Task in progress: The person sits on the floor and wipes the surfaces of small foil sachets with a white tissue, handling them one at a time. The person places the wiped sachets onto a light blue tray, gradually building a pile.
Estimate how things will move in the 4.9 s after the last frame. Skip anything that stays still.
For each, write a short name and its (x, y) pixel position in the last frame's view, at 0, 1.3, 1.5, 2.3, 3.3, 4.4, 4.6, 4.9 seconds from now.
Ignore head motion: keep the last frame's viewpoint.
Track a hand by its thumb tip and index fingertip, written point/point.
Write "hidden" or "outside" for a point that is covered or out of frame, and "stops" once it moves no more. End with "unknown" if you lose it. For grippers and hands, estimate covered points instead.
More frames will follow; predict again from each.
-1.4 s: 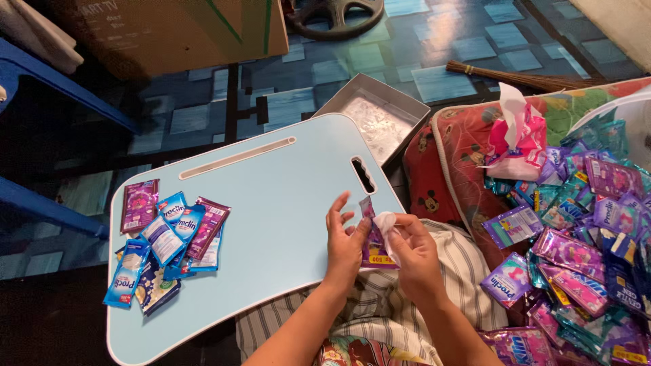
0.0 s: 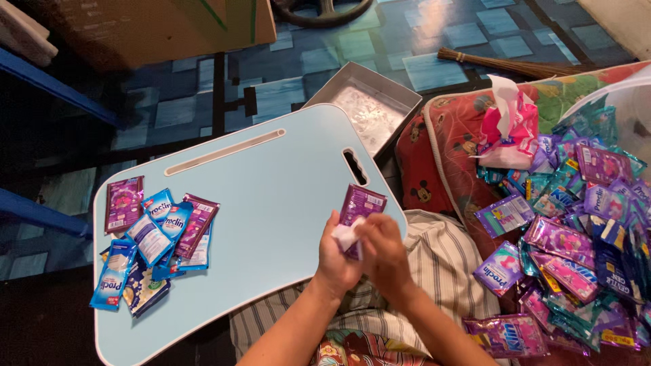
white tissue: (347, 236) (387, 212) (361, 217) (409, 193) (395, 254) (360, 268) (386, 247) (375, 234)
dark magenta foil sachet: (360, 213) (387, 245) (362, 250) (347, 244) (238, 221) stops
purple Proclin sachet: (505, 216) (505, 216) (505, 216) (505, 216) (357, 232) (331, 229) (347, 218) (353, 230)
left hand: (334, 210)/(362, 209) (369, 230)/(350, 194) (347, 219)/(359, 188) (347, 232)/(352, 204) (340, 207)/(367, 186) (316, 205)/(339, 191) (339, 212)/(347, 203) (347, 225)/(370, 205)
right hand: (361, 237)/(359, 231) (393, 221)/(391, 212) (370, 228)/(371, 217) (417, 198)/(419, 191) (405, 236)/(388, 231) (368, 266)/(359, 260) (396, 252)/(385, 236) (386, 232)/(378, 218)

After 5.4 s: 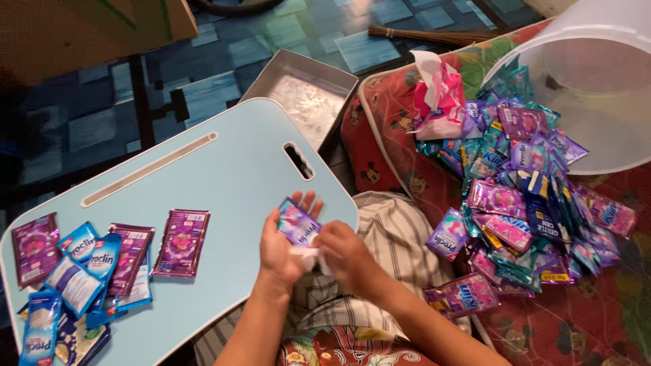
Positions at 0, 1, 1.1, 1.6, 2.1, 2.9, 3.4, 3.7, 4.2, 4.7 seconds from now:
white tissue: (310, 257) (441, 239) (442, 237) (380, 260) (328, 215) (368, 225) (339, 212) (332, 227) (436, 199) (504, 193)
purple Proclin sachet: (298, 225) (175, 211) stops
purple Proclin sachet: (449, 234) (449, 217) (431, 212) (342, 221) (339, 229) (326, 222) (339, 223) (343, 211) (243, 197) (191, 219)
left hand: (278, 210)/(300, 194) (280, 200)/(264, 175) (303, 201)/(294, 176) (321, 206)/(341, 181) (325, 206)/(345, 189) (311, 203)/(327, 190) (321, 208)/(348, 199) (319, 207)/(348, 194) (240, 193)/(240, 178) (208, 211)/(185, 198)
right hand: (324, 252)/(316, 245) (451, 245)/(450, 237) (453, 242)/(447, 235) (396, 250)/(385, 238) (348, 228)/(341, 217) (373, 233)/(367, 222) (346, 224)/(347, 211) (341, 241)/(336, 228) (443, 208)/(442, 196) (480, 204)/(511, 196)

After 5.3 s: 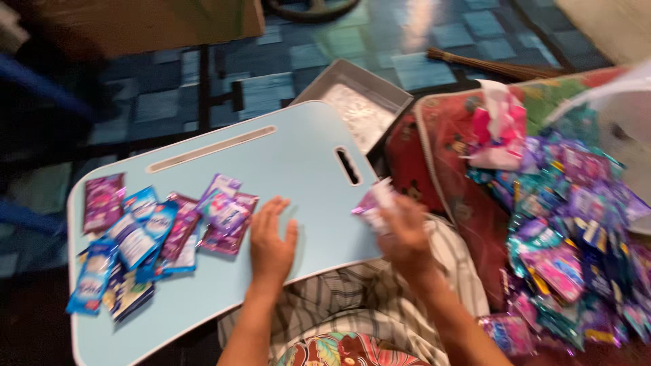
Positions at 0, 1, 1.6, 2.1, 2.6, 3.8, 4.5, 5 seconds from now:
white tissue: (382, 203) (335, 220) (368, 176) (409, 188) (310, 234) (365, 201) (496, 193) (407, 204)
pink Klin sachet: (372, 205) (356, 206) (352, 228) (349, 241) (333, 243) (337, 235) (265, 207) (241, 216)
left hand: (293, 223)/(286, 203) (353, 283)/(343, 246) (349, 270)/(346, 250) (315, 235)/(305, 223) (312, 257)/(306, 241) (316, 254)/(304, 233) (284, 237)/(269, 208) (294, 235)/(278, 207)
right hand: (380, 226)/(381, 207) (354, 223)/(345, 211) (387, 184)/(384, 182) (419, 190)/(406, 186) (328, 249)/(324, 242) (373, 214)/(374, 213) (505, 192)/(520, 173) (431, 209)/(443, 194)

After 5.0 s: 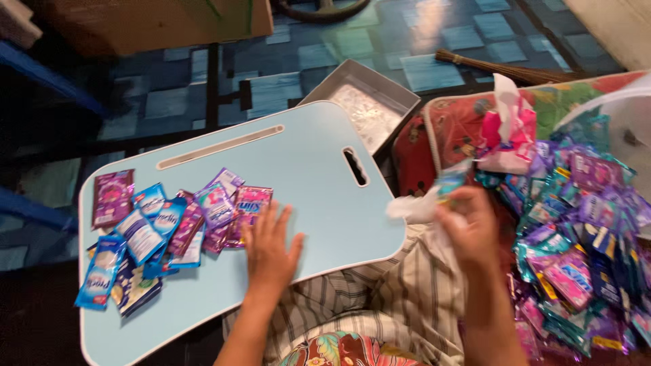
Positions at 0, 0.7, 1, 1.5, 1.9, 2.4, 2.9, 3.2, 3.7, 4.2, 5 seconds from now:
white tissue: (415, 207) (325, 210) (317, 213) (340, 187) (396, 181) (408, 189) (309, 219) (290, 238) (317, 213) (366, 194) (339, 226)
teal Klin sachet: (454, 181) (340, 210) (348, 206) (334, 222) (343, 241) (344, 234) (319, 241) (326, 236) (313, 246) (303, 235) (306, 233)
left hand: (300, 235)/(285, 207) (331, 263)/(325, 230) (334, 268)/(325, 236) (334, 268)/(328, 232) (337, 274)/(330, 264) (331, 254)/(332, 241) (306, 258)/(294, 233) (304, 263)/(292, 240) (304, 263)/(284, 236) (296, 258)/(268, 241) (303, 260)/(288, 236)
right hand: (440, 212)/(451, 198) (349, 216)/(343, 206) (335, 231)/(326, 215) (354, 199)/(347, 190) (398, 183)/(395, 181) (411, 193)/(409, 193) (336, 239)/(325, 231) (311, 256)/(300, 240) (335, 228)/(326, 215) (376, 208)/(373, 204) (348, 243)/(347, 235)

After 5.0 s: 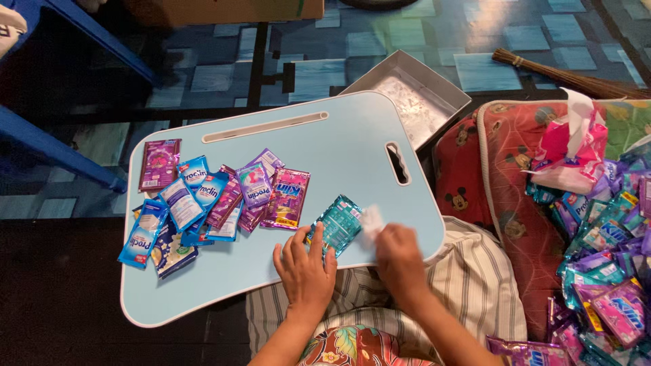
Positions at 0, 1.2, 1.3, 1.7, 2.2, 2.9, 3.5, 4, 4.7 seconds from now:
white tissue: (371, 223) (379, 197) (383, 196) (422, 196) (360, 200) (356, 211) (370, 190) (532, 213) (522, 222)
teal Klin sachet: (337, 226) (354, 232) (356, 235) (379, 240) (368, 240) (369, 244) (360, 225) (356, 227) (254, 198)
left hand: (332, 252)/(319, 226) (344, 254)/(342, 230) (336, 256)/(339, 234) (349, 240)/(363, 223) (374, 252)/(359, 227) (370, 251)/(353, 224) (367, 251)/(353, 226) (381, 262)/(378, 227) (253, 228)/(261, 199)
right hand: (378, 240)/(379, 232) (384, 213)/(380, 203) (394, 209)/(391, 201) (434, 214)/(429, 204) (371, 216)/(365, 211) (369, 224)/(362, 216) (368, 201)/(364, 195) (540, 202)/(569, 199) (528, 213)/(535, 204)

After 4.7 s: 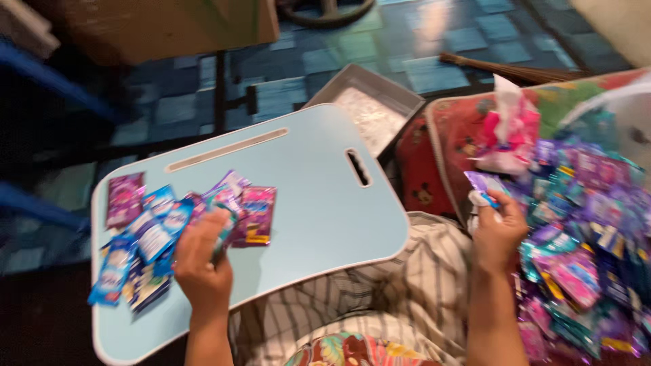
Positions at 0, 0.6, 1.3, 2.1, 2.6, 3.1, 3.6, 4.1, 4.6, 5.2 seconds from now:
white tissue: (478, 208) (350, 261) (325, 216) (392, 201) (306, 238) (341, 215) (361, 204) (324, 216) (306, 193) (324, 225)
teal Klin sachet: (217, 217) (166, 225) stops
blue Proclin sachet: (489, 198) (322, 225) (330, 234) (335, 253) (336, 239) (323, 245) (249, 219) (216, 228) stops
purple Proclin sachet: (484, 184) (282, 196) (282, 196) (282, 196) (282, 196) (282, 196) (282, 196) (282, 196) (286, 196) (342, 216)
left hand: (218, 246)/(222, 217) (270, 247)/(261, 221) (323, 276)/(325, 250) (315, 256)/(311, 253) (311, 253)/(296, 232) (314, 255)/(296, 232) (238, 243)/(220, 226) (291, 238)/(279, 212) (309, 242)/(292, 213) (339, 280)/(336, 247)
right hand: (482, 199)/(488, 190) (357, 261)/(344, 240) (341, 232)/(327, 219) (395, 195)/(388, 188) (322, 255)/(310, 239) (354, 231)/(344, 219) (365, 221)/(363, 208) (336, 231)/(333, 224) (320, 201)/(310, 193) (339, 235)/(329, 226)

